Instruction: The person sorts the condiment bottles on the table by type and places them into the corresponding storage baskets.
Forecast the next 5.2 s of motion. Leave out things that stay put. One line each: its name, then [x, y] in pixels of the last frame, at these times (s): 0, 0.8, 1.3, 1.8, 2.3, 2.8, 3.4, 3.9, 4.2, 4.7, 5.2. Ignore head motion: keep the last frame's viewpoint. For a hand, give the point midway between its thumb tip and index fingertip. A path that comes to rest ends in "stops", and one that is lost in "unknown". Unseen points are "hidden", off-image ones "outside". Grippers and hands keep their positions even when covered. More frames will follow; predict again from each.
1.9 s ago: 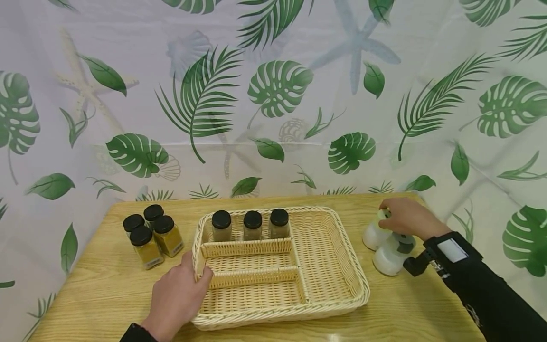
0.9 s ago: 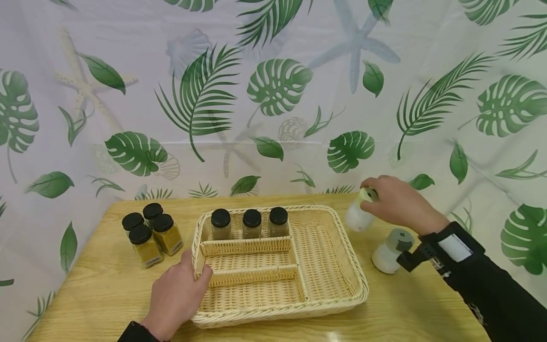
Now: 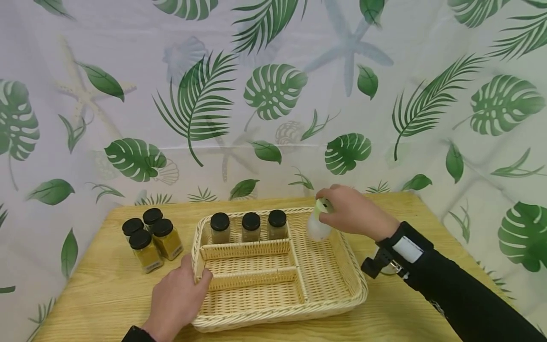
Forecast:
white seasoning shaker with light green lid: [320, 221] [312, 231] stops
white seasoning shaker with blue-grey lid: [387, 268] [387, 268] [387, 268] [387, 268] [387, 268] [392, 253] [389, 247] [374, 242] [359, 241] [330, 260] [325, 267]
right hand: [324, 205] [315, 215] [318, 215] [352, 212] [381, 228] [386, 237] [384, 228] [371, 225] [357, 226] [329, 243] [324, 247]

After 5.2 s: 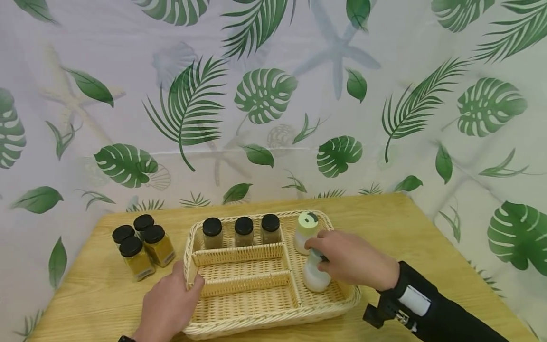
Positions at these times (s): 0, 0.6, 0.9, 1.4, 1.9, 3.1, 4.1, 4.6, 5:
left hand: [208, 258] [209, 259] [210, 259] [210, 260] [208, 258] [204, 262] [173, 227] [174, 229] [174, 231]
right hand: [317, 250] [310, 251] [313, 243] [335, 230] [336, 236] [333, 230] stops

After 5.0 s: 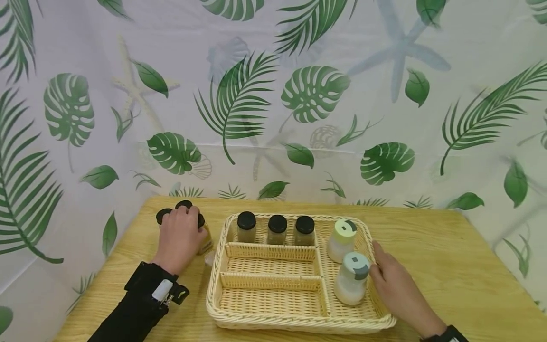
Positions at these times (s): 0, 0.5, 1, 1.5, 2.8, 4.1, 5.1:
black-lidded jar of yellow spice: [203, 235] [207, 229] [213, 227] [254, 238] [303, 250] [303, 257] [302, 257]
left hand: [212, 220] [216, 214] [223, 213] [264, 223] [308, 242] [306, 240] [211, 217]

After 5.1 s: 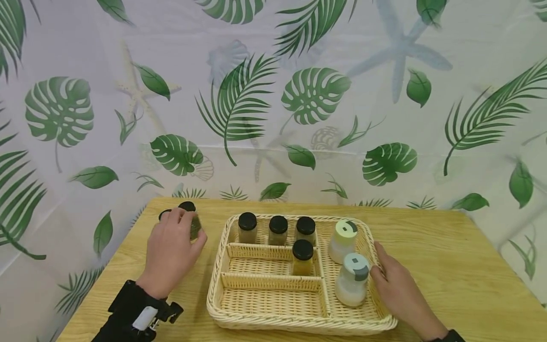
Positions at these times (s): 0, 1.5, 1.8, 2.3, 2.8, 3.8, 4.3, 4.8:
black-lidded jar of yellow spice: hidden [184, 246] [189, 247] [205, 237] [219, 237] [248, 255] stops
left hand: [213, 220] [200, 227] [204, 227] [223, 221] [235, 220] [263, 242] stops

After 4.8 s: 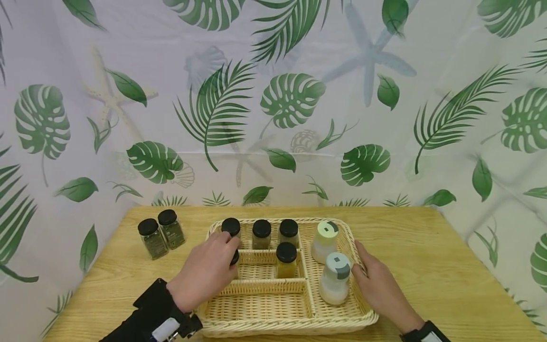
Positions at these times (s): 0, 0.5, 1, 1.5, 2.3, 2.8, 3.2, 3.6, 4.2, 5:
black-lidded jar of green herbs: [172, 229] [172, 229] [172, 229] [172, 229] [172, 229] [178, 232] [178, 226] [185, 225] [198, 230] [249, 256]
left hand: [249, 248] [233, 232] [210, 216] [200, 213] [192, 213] [192, 213] [195, 209] [203, 207] [213, 209] [263, 237]

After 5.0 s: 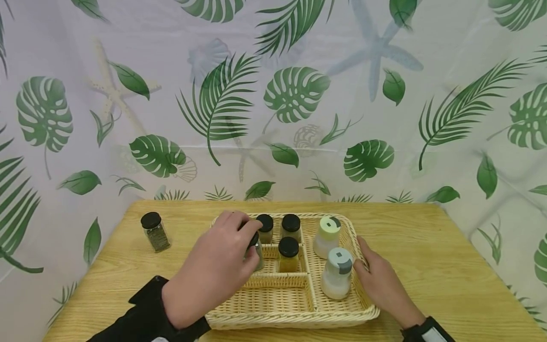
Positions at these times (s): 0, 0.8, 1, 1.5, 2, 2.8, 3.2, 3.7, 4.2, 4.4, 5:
black-lidded jar of green herbs: [255, 251] [292, 280] hidden hidden hidden [291, 288] stops
left hand: [266, 232] [299, 263] [303, 266] [304, 272] [304, 273] [288, 243] [244, 213] [212, 207] [191, 208] [184, 209] [180, 214]

